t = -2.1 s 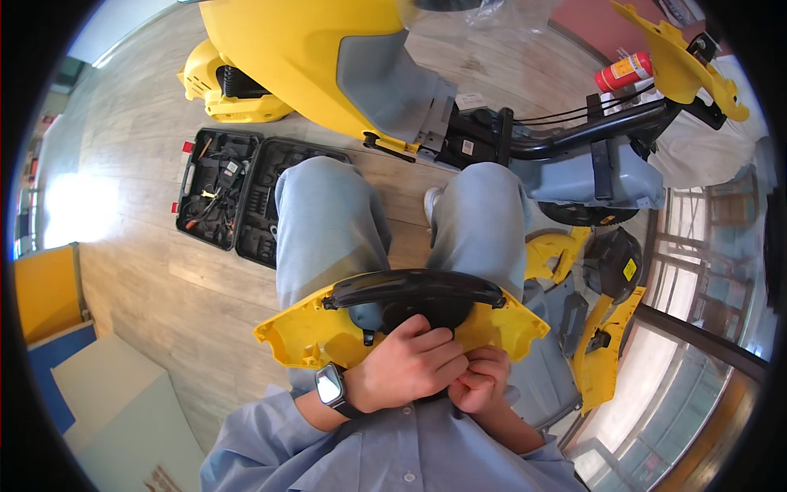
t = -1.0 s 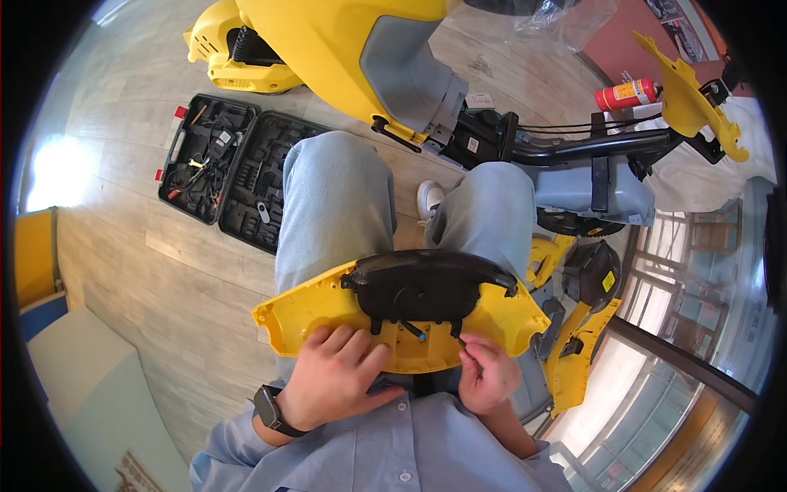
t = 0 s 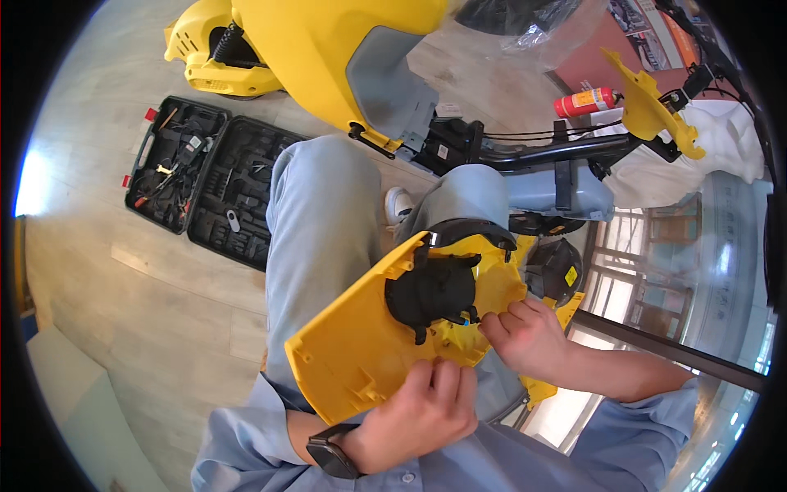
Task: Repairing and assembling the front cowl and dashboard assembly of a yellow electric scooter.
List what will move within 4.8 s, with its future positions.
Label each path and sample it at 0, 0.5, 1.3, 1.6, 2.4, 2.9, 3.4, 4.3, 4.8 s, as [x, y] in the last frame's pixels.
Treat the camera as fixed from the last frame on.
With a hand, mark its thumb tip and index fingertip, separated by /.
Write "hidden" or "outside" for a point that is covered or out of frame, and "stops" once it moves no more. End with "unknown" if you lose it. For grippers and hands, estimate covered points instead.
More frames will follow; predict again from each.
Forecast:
yellow scooter cowl with black dashboard: [416, 317] [418, 318] [419, 299] [415, 299] [394, 316] [393, 319] [405, 316] [397, 317] [398, 317]
small metal screwdriver bit: hidden hidden [427, 370] [428, 361] [413, 310] [396, 301] [429, 293] [388, 285] hidden
left hand: [432, 399]/[426, 401] [408, 388]/[403, 392] [363, 321]/[409, 319] [365, 322]/[411, 316] [389, 334]/[378, 299] [390, 336]/[379, 310] [386, 336]/[382, 305] [389, 334]/[380, 310] [392, 334]/[382, 311]
right hand: [492, 336]/[495, 331] [489, 350]/[491, 348] [401, 366]/[428, 363] [405, 357]/[426, 353] [384, 296]/[410, 305] [379, 285]/[402, 298] [432, 303]/[433, 293] [394, 293]/[398, 280] [376, 290]/[419, 293]

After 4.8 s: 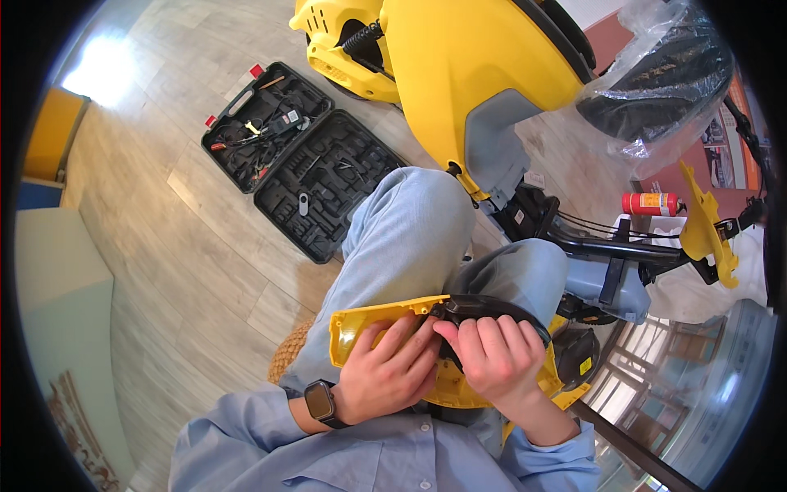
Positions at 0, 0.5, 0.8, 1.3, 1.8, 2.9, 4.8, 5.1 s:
left hand: [430, 364]/[431, 341] [435, 338]/[449, 321] [449, 333]/[467, 316] [448, 347]/[451, 344] [431, 371]/[421, 357] [432, 364]/[429, 350] stops
right hand: [439, 322]/[473, 337] [444, 312]/[471, 334] [453, 317]/[469, 327] [456, 353]/[462, 338] [473, 337]/[470, 327] [456, 317]/[473, 330] [443, 318]/[472, 334] [463, 325]/[461, 321]

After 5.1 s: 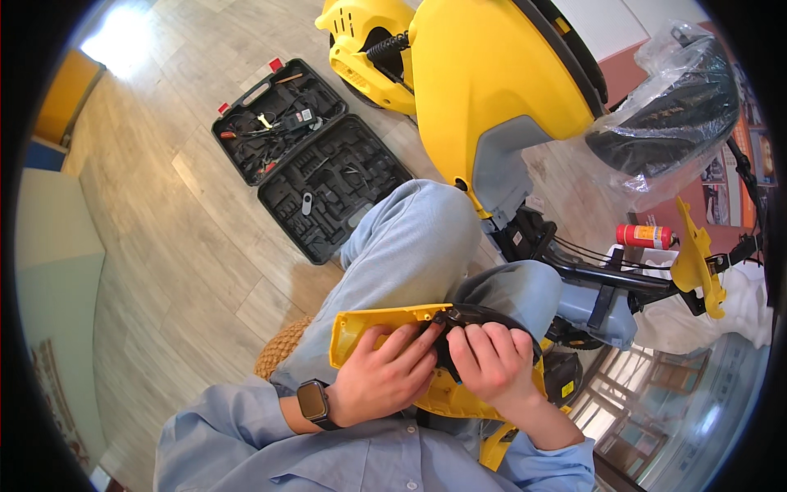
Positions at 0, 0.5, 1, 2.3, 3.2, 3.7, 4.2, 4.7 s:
right hand: [461, 337]/[460, 332] [459, 333]/[469, 329] [449, 330]/[460, 329] [444, 326]/[461, 340] [447, 332]/[450, 329] [433, 329]/[439, 327] [425, 324]/[434, 329] [427, 326]/[433, 328]

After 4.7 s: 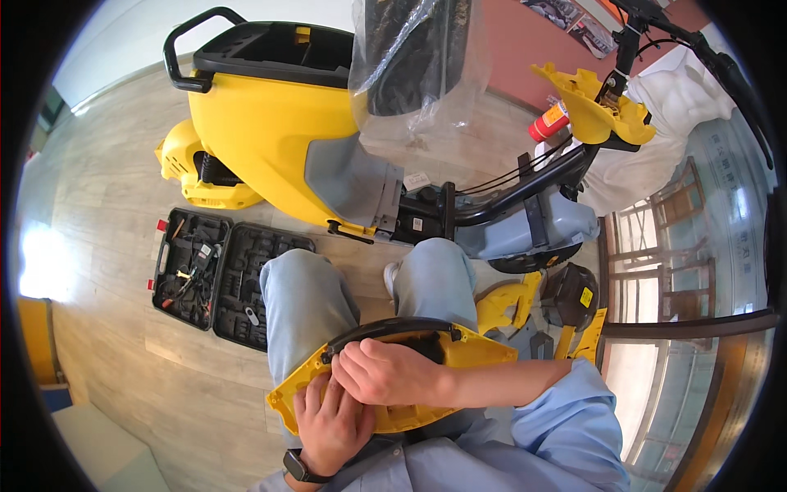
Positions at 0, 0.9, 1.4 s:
left hand: [365, 405]/[356, 381] [386, 429]/[375, 410] [371, 431]/[385, 421]
right hand: [350, 366]/[356, 365] [524, 339]/[523, 330] [519, 343]/[518, 342]

